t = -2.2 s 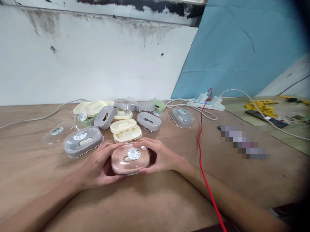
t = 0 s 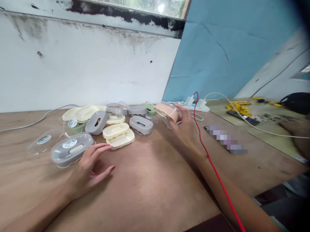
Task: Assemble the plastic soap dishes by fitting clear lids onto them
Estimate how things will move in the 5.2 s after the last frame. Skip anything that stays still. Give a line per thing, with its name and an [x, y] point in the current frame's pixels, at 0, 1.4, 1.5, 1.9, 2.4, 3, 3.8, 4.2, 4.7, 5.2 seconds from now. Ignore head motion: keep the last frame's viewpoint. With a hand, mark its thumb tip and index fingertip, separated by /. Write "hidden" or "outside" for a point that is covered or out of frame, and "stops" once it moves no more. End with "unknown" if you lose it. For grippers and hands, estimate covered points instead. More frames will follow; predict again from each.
pink soap dish with clear lid: [167, 113] [165, 131] [165, 132] [165, 132] [175, 132] stops
grey slotted soap tray: [141, 124] [141, 124] [141, 124] [141, 124] [141, 124] [140, 124] [130, 139] [144, 121] stops
left hand: [111, 163]/[112, 148] [109, 161]/[112, 149] [109, 161]/[112, 149] [108, 161]/[112, 150] [108, 161]/[113, 150] [108, 161]/[113, 150] [107, 159]/[106, 143] [68, 132]/[66, 127] [59, 130]/[54, 129] [92, 114]/[90, 109]
right hand: [169, 117]/[175, 105] [172, 141]/[159, 125] [172, 142]/[160, 125] [165, 142]/[161, 128] [155, 132]/[151, 121] [144, 135]/[143, 127] [137, 150]/[134, 140] [146, 131]/[145, 124] stops

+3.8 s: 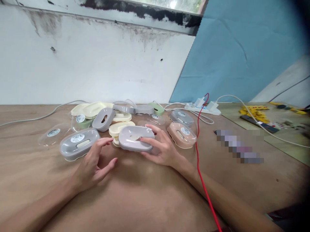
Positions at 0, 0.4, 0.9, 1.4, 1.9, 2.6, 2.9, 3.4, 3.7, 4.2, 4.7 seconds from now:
grey slotted soap tray: [136, 138] [151, 121] [151, 121] [150, 122] [148, 123] [148, 122] [149, 120] [137, 143] [138, 148] [133, 159] [133, 163]
cream soap dish base: [92, 110] [92, 110] [92, 110] [97, 107] [85, 87] [135, 162] [125, 155] [133, 167] [133, 169] [135, 176] hidden
left hand: [113, 157]/[112, 140] [76, 127]/[75, 122] [67, 125]/[63, 124] [99, 111]/[97, 106] [95, 95]/[73, 85] [127, 177]/[126, 143] [118, 167]/[116, 140] [125, 181]/[127, 144] [124, 179]/[119, 134] [123, 175]/[123, 142] [123, 180]/[129, 146]
right hand: [143, 150]/[140, 140] [153, 131]/[152, 124] [154, 130]/[150, 125] [152, 131]/[150, 124] [150, 132]/[149, 126] [153, 131]/[150, 125] [158, 134]/[157, 125] [149, 154]/[147, 145] [149, 156]/[147, 147] [145, 172]/[135, 142] [141, 180]/[130, 147]

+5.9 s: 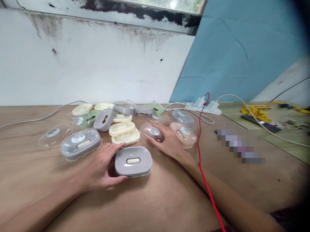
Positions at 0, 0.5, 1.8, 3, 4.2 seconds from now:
grey slotted soap tray: [133, 162] [134, 164] [133, 163] [137, 163] [153, 134]
clear lid with sticker: [152, 133] [135, 160] [134, 160] [138, 159] [154, 132]
left hand: [124, 176]/[127, 144] [125, 178]/[122, 137] [124, 174]/[126, 146] [124, 176]/[122, 141] [122, 163]/[122, 139]
right hand: [150, 137]/[151, 125] [138, 181]/[132, 148] [150, 143]/[143, 130] [141, 181]/[131, 153] [151, 141]/[156, 131]

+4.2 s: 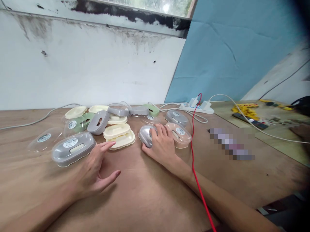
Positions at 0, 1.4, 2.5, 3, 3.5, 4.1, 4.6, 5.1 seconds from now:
grey slotted soap tray: [148, 135] [160, 130] [163, 137] stops
clear lid with sticker: [149, 133] [160, 128] [163, 134] stops
cream soap dish base: [123, 140] [123, 140] [118, 161] [120, 160] [126, 162] [124, 170] hidden hidden
grey slotted soap tray: [98, 122] [98, 122] [99, 122] [100, 125] [118, 136] [126, 153] [126, 159] [127, 156]
left hand: [116, 167]/[116, 142] [63, 129]/[57, 130] [104, 142]/[104, 129] [94, 138]/[95, 135] [103, 154]/[110, 146] [108, 164]/[117, 157] [110, 172]/[117, 161] [89, 144]/[92, 137]
right hand: [146, 142]/[151, 132] [154, 134]/[148, 130] [130, 168]/[124, 159] [130, 170]/[123, 156] [135, 172]/[134, 155] [135, 168]/[130, 138] [133, 177]/[126, 143] [133, 170]/[127, 141]

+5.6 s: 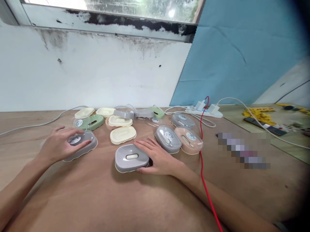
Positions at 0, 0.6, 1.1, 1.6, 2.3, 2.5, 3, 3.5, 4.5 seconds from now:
grey slotted soap tray: [132, 157] [131, 157] [130, 157] [127, 151] [125, 152] [125, 152] [125, 153] stops
clear lid with sticker: [156, 121] [156, 121] [156, 121] [156, 121] [156, 121] [156, 121] [154, 118] [148, 125] [127, 147]
left hand: [88, 140]/[84, 134] [92, 138]/[84, 136] [101, 131]/[87, 132] [97, 135]/[85, 132] [103, 124]/[94, 125] [114, 146]/[112, 134] [116, 166]/[121, 144] [117, 166]/[122, 145] [120, 165]/[119, 134]
right hand: [138, 173]/[131, 143] [137, 174]/[131, 144] [136, 175]/[131, 145] [133, 168]/[133, 143] [154, 126]/[156, 119] [154, 128]/[157, 121] [154, 123]/[158, 112] unknown

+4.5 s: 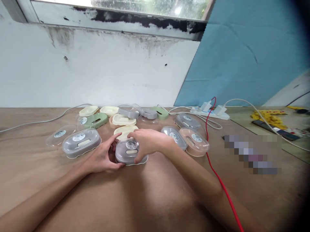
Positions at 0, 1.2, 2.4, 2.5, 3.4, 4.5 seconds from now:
grey slotted soap tray: [131, 153] [132, 154] [151, 145] [152, 145] [153, 147] [152, 140]
clear lid with sticker: [131, 147] [133, 148] [149, 142] [150, 142] [151, 145] [152, 136]
left hand: [123, 164]/[123, 133] [125, 165]/[124, 140] [125, 168]/[126, 148] [126, 167]/[126, 148] [125, 161]/[128, 148] [123, 152]/[126, 145]

